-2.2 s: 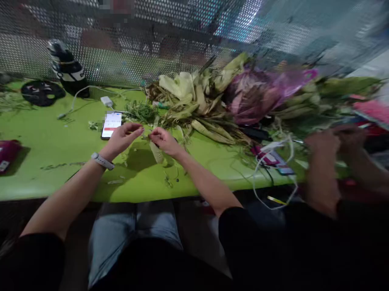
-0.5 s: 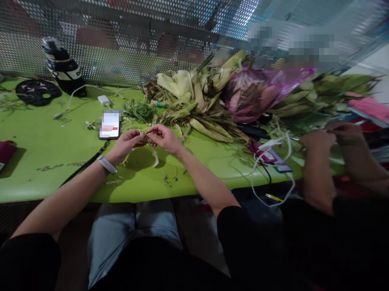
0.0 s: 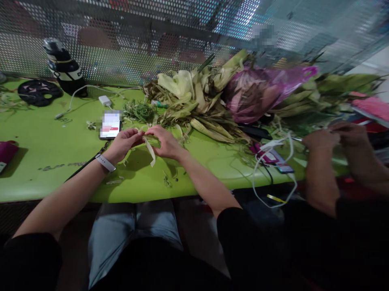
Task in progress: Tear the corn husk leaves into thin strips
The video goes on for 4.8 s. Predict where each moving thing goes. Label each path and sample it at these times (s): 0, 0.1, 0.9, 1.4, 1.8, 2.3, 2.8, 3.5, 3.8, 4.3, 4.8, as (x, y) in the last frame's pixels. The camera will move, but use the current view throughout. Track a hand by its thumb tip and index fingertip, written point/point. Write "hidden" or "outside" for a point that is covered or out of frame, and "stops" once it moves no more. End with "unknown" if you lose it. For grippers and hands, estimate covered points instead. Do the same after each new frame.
pale green corn husk leaf: (148, 144) (149, 143) (152, 128) (153, 133) (147, 135) (150, 150) (149, 137) (151, 137) (149, 142) (146, 133) (146, 131)
left hand: (145, 134)/(143, 137) (146, 135)/(144, 138) (148, 144)/(151, 143) (149, 140)/(150, 138) (144, 138)/(144, 136) (148, 146)/(150, 144) (150, 143)/(147, 138) (140, 138)/(137, 135) (141, 141)/(139, 138) (139, 134)/(136, 133) (145, 140)/(143, 135)
right hand: (145, 147)/(144, 137) (145, 146)/(144, 138) (148, 135)/(153, 137) (147, 132)/(153, 135) (144, 138)/(150, 138) (146, 139)/(148, 139) (148, 133)/(153, 136) (159, 124)/(156, 141) (158, 140)/(161, 142) (152, 137)/(157, 135) (145, 140)/(146, 139)

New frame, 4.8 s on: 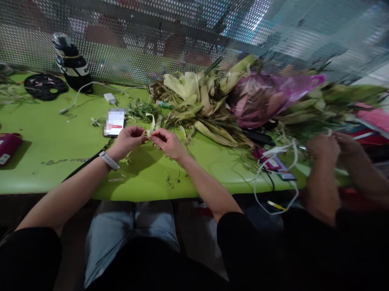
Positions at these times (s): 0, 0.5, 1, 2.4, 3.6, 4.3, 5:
pale green corn husk leaf: (150, 130) (152, 135) (152, 137) (156, 140) (152, 144) (154, 139) (151, 133)
left hand: (149, 139)/(147, 134) (150, 142)/(151, 135) (152, 144)/(152, 134) (155, 142)/(154, 139) (146, 136)/(148, 136) (156, 144)/(156, 147) (151, 135)/(149, 134)
right hand: (149, 139)/(150, 138) (150, 138)/(153, 139) (150, 139)/(155, 133) (152, 132)/(157, 136) (152, 136)/(157, 139) (152, 134)/(158, 137) (154, 131)/(158, 141)

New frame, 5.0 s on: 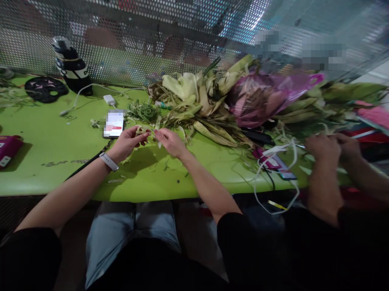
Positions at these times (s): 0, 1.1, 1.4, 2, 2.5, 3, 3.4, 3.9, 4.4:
pale green corn husk leaf: (150, 133) (145, 134) (144, 140) (147, 133) (152, 138) (153, 133) (151, 137) (148, 138) (150, 135)
left hand: (150, 136)/(148, 135) (145, 130)/(142, 128) (147, 133)/(144, 130) (149, 133)/(146, 135) (160, 153)/(156, 153) (159, 152)/(154, 155) (161, 157)/(157, 159) (154, 143)/(153, 148) (145, 129)/(152, 133)
right hand: (153, 132)/(158, 142) (141, 146)/(144, 149) (143, 148)/(145, 152) (148, 146)/(153, 152) (149, 132)/(149, 140) (151, 133)/(155, 139) (150, 132)/(152, 140) (153, 131)/(160, 137) (169, 122)/(167, 125)

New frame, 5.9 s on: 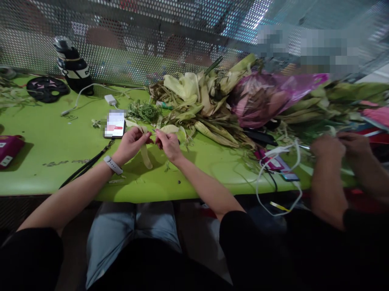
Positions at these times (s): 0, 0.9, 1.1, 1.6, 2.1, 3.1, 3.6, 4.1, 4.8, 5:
pale green corn husk leaf: (150, 136) (148, 133) (146, 132) (149, 134) (150, 140) (154, 139) (155, 150) (148, 153) (150, 141) (150, 142)
left hand: (152, 135)/(148, 136) (153, 140)/(148, 140) (154, 142)/(152, 142) (155, 143)/(151, 147) (157, 149)/(152, 152) (155, 142)/(158, 148) (154, 139)/(153, 148) unknown
right hand: (155, 128)/(157, 143) (164, 125)/(166, 142) (158, 128)/(157, 126) (154, 134)/(157, 138) (153, 132)/(148, 136) (154, 128)/(151, 139) (155, 135)/(166, 144) (157, 130)/(166, 139) (147, 145)/(154, 150) (149, 146)/(155, 151)

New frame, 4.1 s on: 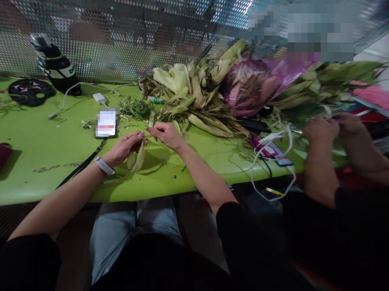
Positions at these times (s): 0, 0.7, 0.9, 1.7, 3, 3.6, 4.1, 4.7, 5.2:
pale green corn husk leaf: (140, 151) (142, 139) (142, 141) (136, 134) (140, 137) (141, 141) (144, 144) (145, 139) (142, 132)
right hand: (147, 128)/(158, 136) (139, 144)/(147, 147) (141, 144)/(148, 149) (134, 145)/(138, 148) (147, 133)/(140, 126) (148, 132)/(146, 132) (142, 133)/(147, 137) (145, 130)/(146, 133) (144, 133)/(144, 134)

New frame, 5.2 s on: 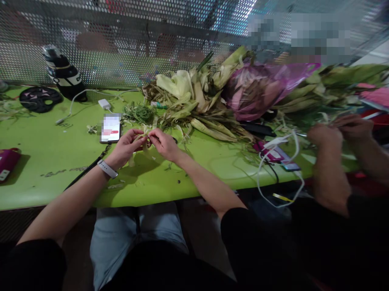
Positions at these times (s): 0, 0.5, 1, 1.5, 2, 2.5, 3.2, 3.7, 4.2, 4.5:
pale green corn husk leaf: (146, 137) (143, 137) (147, 137) (147, 134) (143, 142) (147, 143) (143, 149) (142, 145) (138, 143) (139, 141)
left hand: (148, 139)/(144, 135) (146, 142)/(144, 137) (147, 138)/(146, 141) (146, 137)/(145, 140) (146, 140)/(142, 145) (147, 138)/(143, 146) (140, 130)/(139, 136) (139, 130)/(140, 137) (136, 127)/(134, 137) (137, 128)/(134, 138)
right hand: (148, 138)/(148, 139) (149, 137)/(149, 140) (146, 131)/(151, 139) (147, 131)/(149, 135) (142, 144)/(145, 144) (146, 136)/(148, 138) (152, 128)/(155, 131) (150, 132)/(151, 137) unknown

